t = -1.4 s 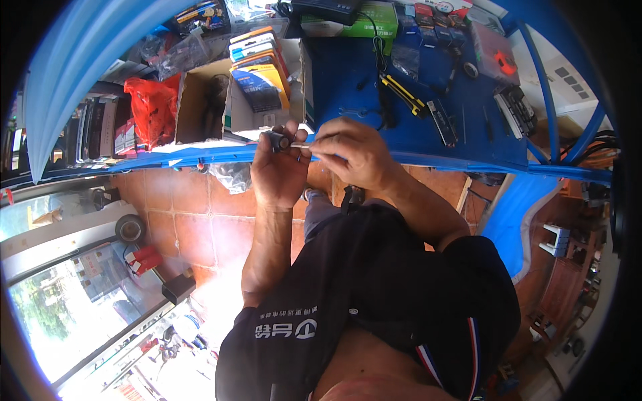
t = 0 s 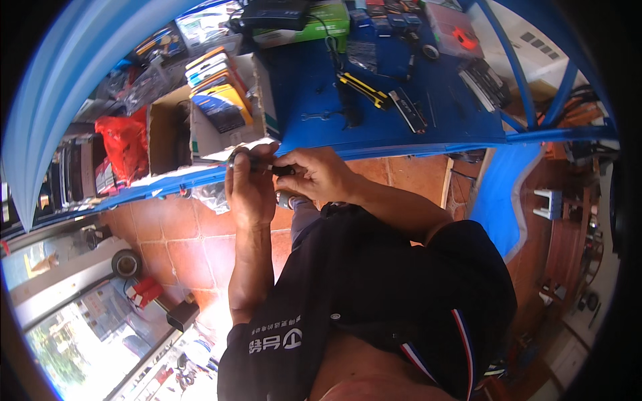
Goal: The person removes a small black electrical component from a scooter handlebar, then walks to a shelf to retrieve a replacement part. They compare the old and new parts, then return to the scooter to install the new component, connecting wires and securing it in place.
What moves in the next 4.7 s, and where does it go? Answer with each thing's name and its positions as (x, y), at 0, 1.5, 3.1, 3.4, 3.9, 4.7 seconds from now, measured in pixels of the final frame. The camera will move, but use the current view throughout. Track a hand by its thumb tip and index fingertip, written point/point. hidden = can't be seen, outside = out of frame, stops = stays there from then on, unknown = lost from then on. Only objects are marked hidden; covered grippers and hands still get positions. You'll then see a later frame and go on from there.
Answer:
black cylindrical lock switch: (251, 162) (260, 175) (221, 206) (221, 209) (261, 178) (276, 164)
small key with black head: (281, 170) (288, 185) (245, 206) (247, 211) (282, 184) (299, 169)
left hand: (240, 157)/(251, 149) (258, 170)/(265, 168) (219, 200)/(226, 192) (217, 207)/(229, 198) (262, 174)/(270, 169) (266, 157)/(280, 153)
right hand: (282, 183)/(279, 165) (290, 197)/(282, 186) (250, 212)/(242, 211) (252, 217)/(243, 213) (285, 187)/(284, 198) (306, 176)/(304, 184)

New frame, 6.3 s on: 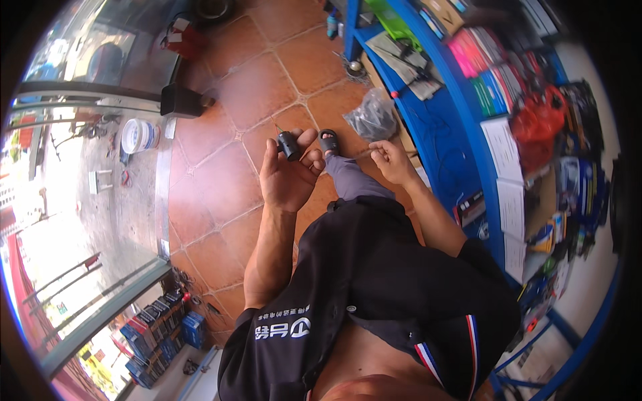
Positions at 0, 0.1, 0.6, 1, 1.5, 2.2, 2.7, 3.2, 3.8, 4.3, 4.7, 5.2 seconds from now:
black cylindrical lock switch: (290, 145) (261, 113) hidden hidden hidden outside outside outside outside outside outside outside
left hand: (268, 146)/(299, 135) (241, 114)/(264, 101) (257, 174)/(255, 178) (193, 61)/(191, 65) (210, 22)/(207, 25) outside outside outside outside outside outside outside
right hand: (375, 158)/(374, 152) (354, 129)/(354, 125) (312, 52)/(316, 52) (280, 18)/(284, 19) outside outside outside outside outside outside outside outside

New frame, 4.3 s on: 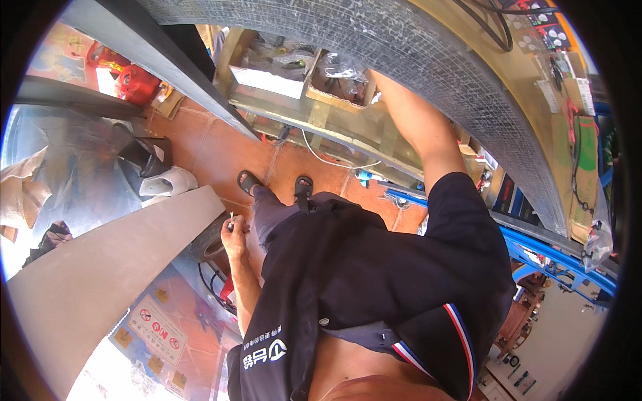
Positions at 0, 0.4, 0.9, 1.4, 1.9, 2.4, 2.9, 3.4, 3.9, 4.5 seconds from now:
black cylindrical lock switch: (232, 225) (236, 215) (244, 214) (243, 211) (239, 208) (256, 214) (289, 274) (281, 262) (286, 216) (276, 194)
crumpled plastic bag with black cabled part: (342, 68) (340, 74) (333, 73) (326, 73) (319, 73) (340, 80) stops
left hand: (240, 216)/(240, 219) (245, 206)/(245, 208) (252, 206)/(252, 207) (252, 204)/(252, 206) (250, 201)/(248, 204) (266, 207)/(265, 207) (294, 267)/(295, 271) (285, 255)/(286, 257) (292, 211)/(289, 209) (283, 187)/(281, 186)
right hand: (305, 44)/(301, 35) (347, 65)/(344, 56) (368, 41)/(364, 33) (358, 56)/(355, 48) (327, 66)/(326, 58) (403, 134)/(408, 123) (393, 242)/(394, 237) (397, 212)/(397, 204) (370, 22)/(376, 6) (364, 49)/(370, 29)

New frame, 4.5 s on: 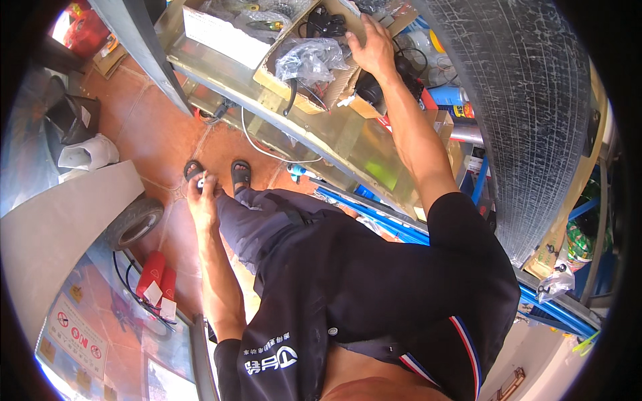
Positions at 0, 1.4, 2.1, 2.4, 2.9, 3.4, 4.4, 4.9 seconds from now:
black cylindrical lock switch: (202, 183) (201, 202) (195, 225) (191, 226) (191, 202) (321, 145) (307, 131) (309, 133)
ignition switch with colored wires and keys: hidden hidden hidden hidden hidden (346, 123) (330, 123) (332, 134)
clear plastic bag with lock parts: hidden hidden hidden hidden hidden (371, 142) (347, 140) (341, 142)
left hand: (211, 176)/(208, 174) (209, 196)/(206, 194) (200, 218)/(197, 216) (197, 219)/(194, 216) (202, 194)/(198, 194) (342, 147)/(331, 138) (323, 133)/(319, 126) (329, 134)/(324, 130)
right hand: (349, 34)/(363, 15) (385, 11)/(390, 7) outside outside (470, 52)/(467, 40) (379, 135)/(375, 134) (349, 132)/(350, 122) (347, 152)/(347, 148)

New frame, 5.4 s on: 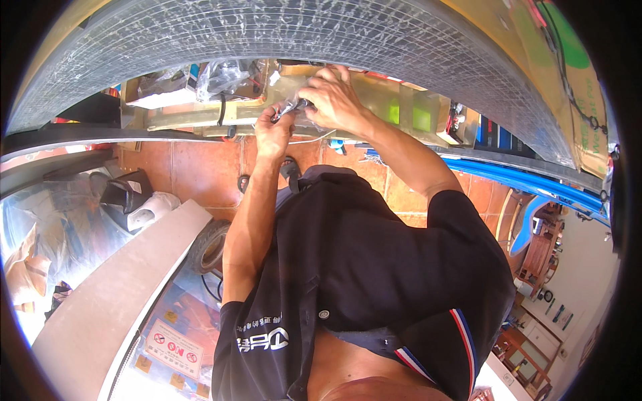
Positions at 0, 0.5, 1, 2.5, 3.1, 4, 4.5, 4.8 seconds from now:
black cylindrical lock switch: (274, 117) (276, 116) (274, 121) (290, 112) (275, 117) (253, 147) (258, 154) (260, 149)
ignition switch with colored wires and keys: (299, 104) (326, 91) (343, 82) (416, 92) (300, 90) (262, 129) (274, 147) (274, 143)
clear plastic bag with lock parts: (304, 112) (316, 104) (313, 97) (273, 87) (273, 87) (273, 87) (285, 102) (292, 105)
left hand: (293, 113)/(291, 107) (288, 104)/(286, 108) (289, 115)/(277, 103) (289, 121)/(290, 87) (273, 123)/(274, 92) (246, 136)/(248, 120) (279, 149)/(277, 138) (281, 142)/(281, 126)
right hand: (310, 110)/(304, 99) (330, 96)/(323, 85) (345, 85)/(346, 76) (405, 86)/(419, 70) (315, 99)/(316, 89) (280, 131)/(270, 126) (305, 111)/(308, 109) (320, 122)/(321, 117)

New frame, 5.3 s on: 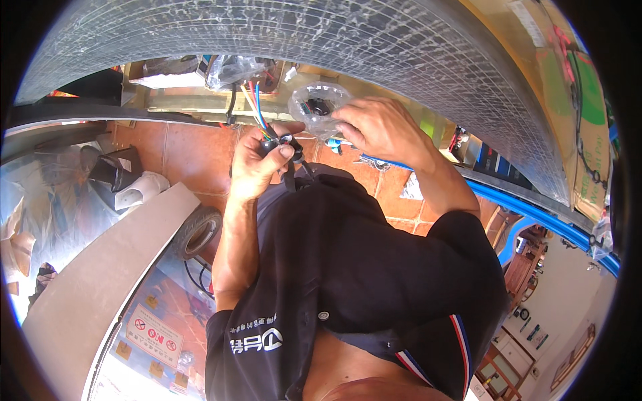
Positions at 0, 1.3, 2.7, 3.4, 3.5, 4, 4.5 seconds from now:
black cylindrical lock switch: (268, 148) (292, 150) (279, 160) (278, 156) stops
ignition switch with colored wires and keys: (284, 144) (299, 148) (286, 154) (285, 149) (283, 147) (279, 141) (278, 135)
clear plastic bag with lock parts: (319, 107) (316, 120) (356, 100) (369, 108) (374, 111) (340, 112) (329, 98)
left hand: (291, 147)/(291, 142) (292, 130)/(300, 127) (272, 146)/(282, 140) (271, 144)/(279, 137) (268, 143)/(277, 135) (258, 138)/(272, 126) (262, 138)/(272, 120)
right hand: (345, 127)/(342, 117) (344, 166)/(347, 155) (378, 99)/(350, 85) (368, 102)/(348, 84) (364, 93)/(349, 82) (354, 107)/(345, 84) (292, 151)/(291, 128)

